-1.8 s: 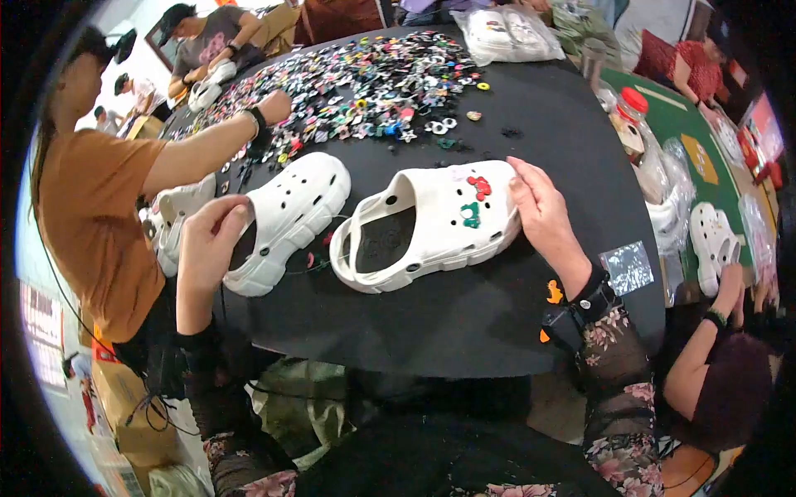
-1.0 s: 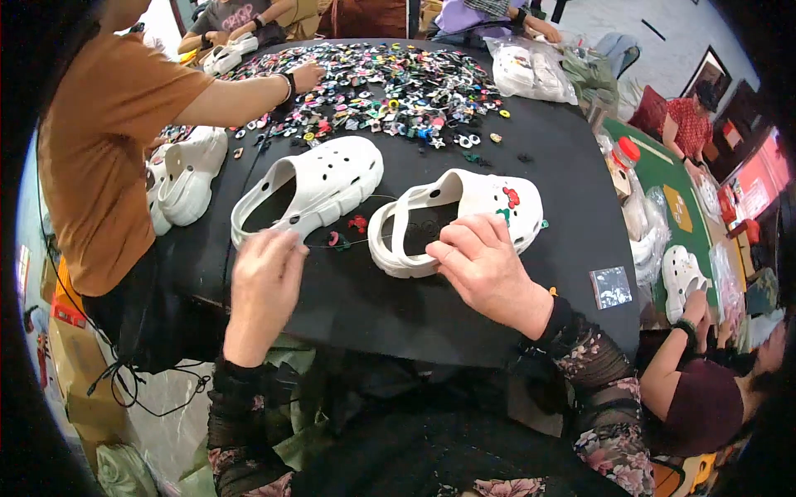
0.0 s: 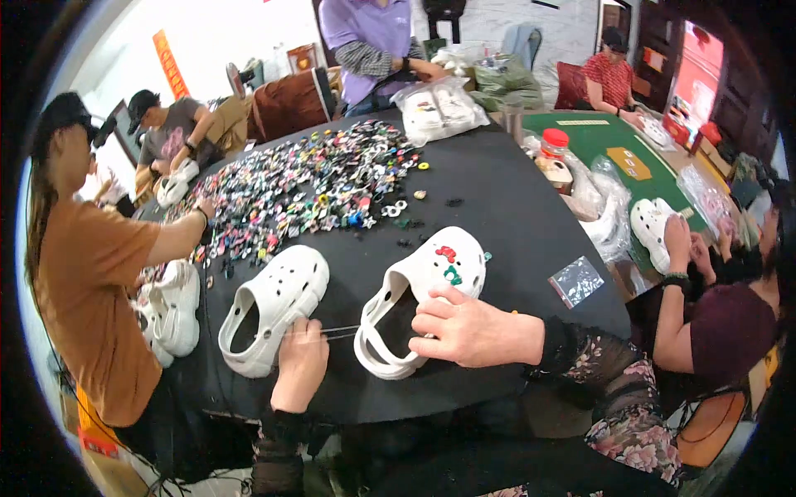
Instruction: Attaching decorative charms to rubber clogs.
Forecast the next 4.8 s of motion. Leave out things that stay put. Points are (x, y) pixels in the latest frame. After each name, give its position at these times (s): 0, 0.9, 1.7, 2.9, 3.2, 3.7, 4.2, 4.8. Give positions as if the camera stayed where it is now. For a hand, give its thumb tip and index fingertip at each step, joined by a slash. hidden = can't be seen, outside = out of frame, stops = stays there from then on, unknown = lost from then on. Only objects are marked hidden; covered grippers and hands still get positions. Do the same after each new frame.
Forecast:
white rubber clog: (275, 307) (275, 307) (275, 307) (286, 300) (323, 281) (329, 270) (336, 294) (334, 296)
white rubber clog: (420, 298) (434, 282) (434, 282) (422, 298) (424, 299) (477, 255) (484, 271) (493, 274)
left hand: (322, 339)/(318, 329) (344, 344)/(351, 322) (409, 321)/(413, 286) (273, 284)/(281, 294) (307, 272)/(312, 281) (334, 270)/(336, 286) (354, 294)/(339, 299) (343, 276)/(331, 287)
right hand: (434, 350)/(430, 343) (384, 309)/(362, 307) (414, 264)/(393, 279) (446, 336)/(424, 314) (456, 325)/(445, 318) (524, 270)/(525, 265) (515, 295)/(510, 283) (400, 277)/(412, 280)

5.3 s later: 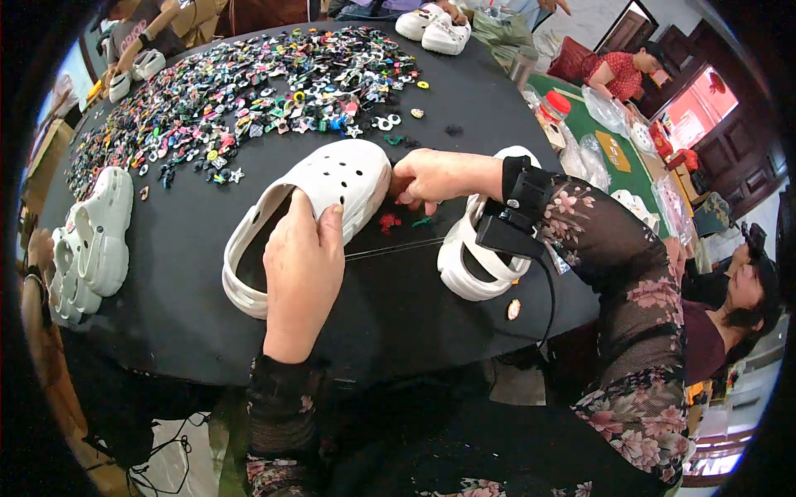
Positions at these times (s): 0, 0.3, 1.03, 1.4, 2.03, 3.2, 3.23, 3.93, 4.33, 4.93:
white rubber clog: (308, 219) (312, 215) (317, 203) (334, 205) (334, 217) (328, 225) (327, 226) (321, 226) (322, 224) (328, 222)
red charm: (389, 222) (389, 222) (390, 243) (388, 223) (384, 186) (385, 187) (385, 186) (383, 180) (379, 182) (378, 192)
left hand: (332, 207)/(313, 212) (330, 211)/(315, 211) (318, 214)/(303, 220) (312, 214)/(303, 220) (357, 238)/(352, 234) (373, 257)/(359, 253) (373, 256)/(359, 253) (371, 255)/(362, 244) (367, 252)/(361, 244) (373, 260)/(372, 250)
right hand: (408, 196)/(395, 197) (413, 196)/(399, 194) (390, 233)/(389, 226) (401, 236)/(403, 228) (397, 183)/(388, 173) (395, 199)/(390, 184) (395, 198)/(390, 183) (400, 188)/(383, 184) (413, 204)/(379, 187) (416, 217)/(383, 198)

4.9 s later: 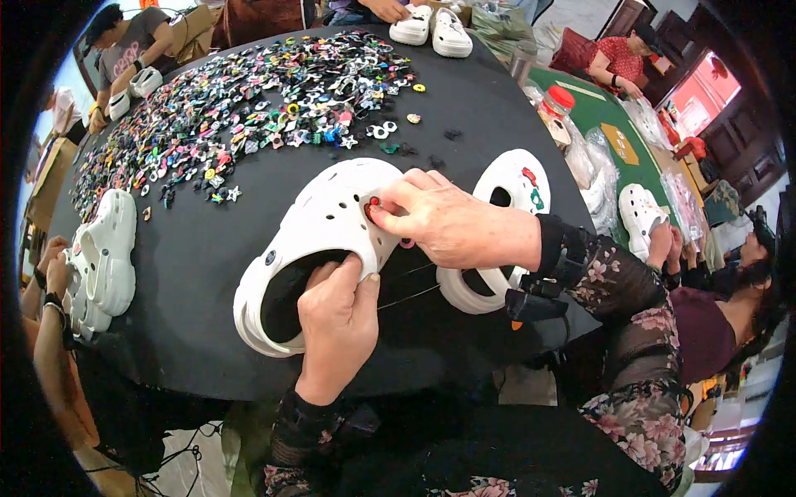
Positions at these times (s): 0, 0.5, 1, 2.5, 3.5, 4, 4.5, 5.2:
white rubber clog: (318, 246) (315, 238) (313, 239) (303, 253) (319, 246) (324, 249) (327, 246) (317, 249)
red charm: (372, 207) (354, 188) (353, 183) hidden (377, 198) (375, 206) (379, 204) hidden
pink round charm: (407, 244) (407, 244) (407, 244) (362, 253) (358, 163) (568, 40) (469, 121) (345, 203)
left hand: (369, 278)/(368, 268) (341, 252)/(334, 249) (328, 237)/(321, 240) (356, 259)/(347, 261) (366, 269)/(356, 248) (359, 282)/(352, 267) (363, 277)/(354, 261) (366, 268)/(351, 244)
right hand: (413, 231)/(378, 213) (397, 216)/(362, 193) (419, 225)/(406, 226) (365, 251)/(310, 226) (361, 173)/(351, 152) (588, 61)/(564, 19) (476, 126)/(471, 116) (356, 194)/(351, 188)

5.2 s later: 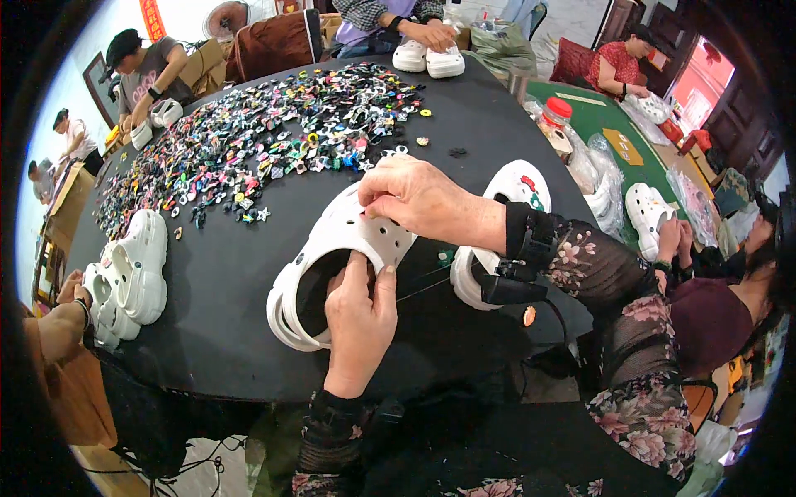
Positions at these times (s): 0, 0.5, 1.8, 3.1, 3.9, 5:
pink round charm: (366, 215) (366, 213) (359, 228) (373, 229) (343, 204) (349, 199)
left hand: (386, 272)/(372, 252) (386, 274)/(373, 250) (389, 282)/(380, 258) (394, 282)/(384, 282) (353, 251)/(341, 264) (361, 240)/(349, 253)
right hand: (374, 207)/(370, 203) (377, 207)/(370, 204) (398, 240)/(363, 230) (378, 228)/(376, 216) (434, 280)/(448, 262) (450, 252)/(442, 243)

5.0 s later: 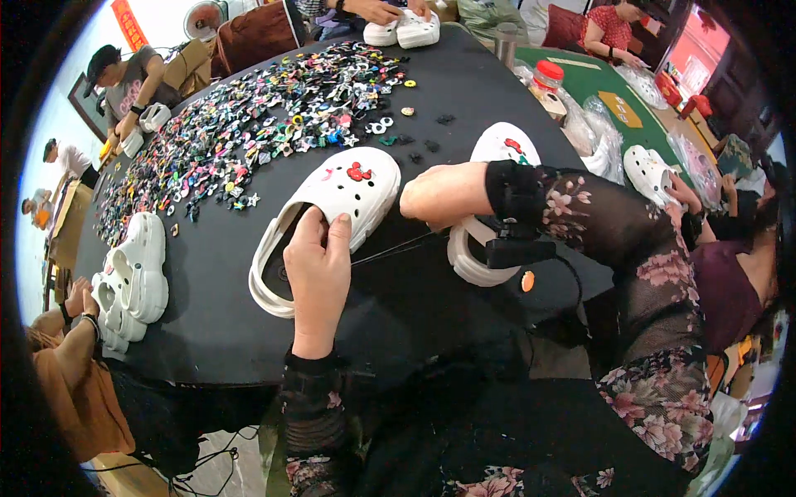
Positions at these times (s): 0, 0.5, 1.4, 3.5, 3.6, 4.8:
left hand: (343, 213)/(332, 228) (330, 212)/(330, 218) (340, 221)/(340, 219) (345, 229)/(341, 230) (346, 229)/(342, 229) (331, 225)/(336, 216)
right hand: (440, 220)/(432, 212) (374, 209)/(366, 198) (368, 192)/(363, 179) (409, 230)/(370, 199) (408, 231)/(369, 199) (369, 201)/(359, 194)

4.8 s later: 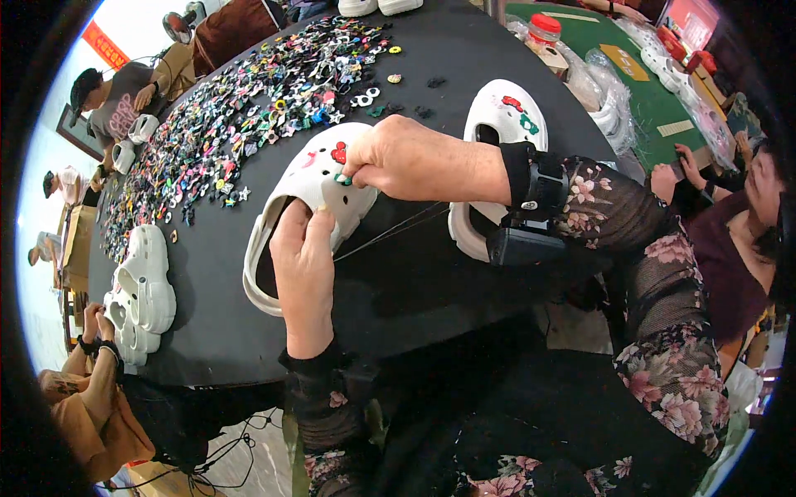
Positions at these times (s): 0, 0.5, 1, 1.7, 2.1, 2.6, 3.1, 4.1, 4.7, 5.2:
white rubber clog: (308, 211) (310, 209) (316, 213) (280, 233) (317, 207) (322, 204) (317, 199) (316, 209) (475, 94) (488, 102)
white rubber clog: (498, 168) (498, 168) (498, 168) (498, 168) (511, 156) (531, 150) (543, 145) (502, 161) (591, 94) (569, 118)
red charm: (340, 153) (344, 152) (348, 160) (300, 174) (341, 153) (341, 154) (321, 156) (336, 144) (491, 26) (500, 52)
pink round charm: (310, 159) (310, 158) (311, 161) (270, 186) (307, 158) (308, 158) (296, 159) hidden hidden hidden
green charm: (343, 180) (345, 179) (346, 188) (302, 199) (341, 182) (340, 183) (313, 181) (340, 161) (500, 35) hidden
left hand: (321, 210)/(326, 199) (328, 207)/(335, 196) (339, 213)/(341, 224) (307, 208)/(307, 226) (320, 211)/(324, 197) (321, 212)/(319, 212) (309, 279)/(284, 254) (317, 291)/(300, 280) (475, 158)/(457, 143) (512, 166)/(498, 118)
right hand: (359, 180)/(348, 173) (388, 191)/(364, 185) (390, 202)/(360, 196) (398, 179)/(367, 178) (512, 210)/(492, 195) (508, 249)/(494, 203) (517, 251)/(517, 202) (511, 260)/(521, 227) (601, 193)/(614, 159) (583, 164)/(581, 127)

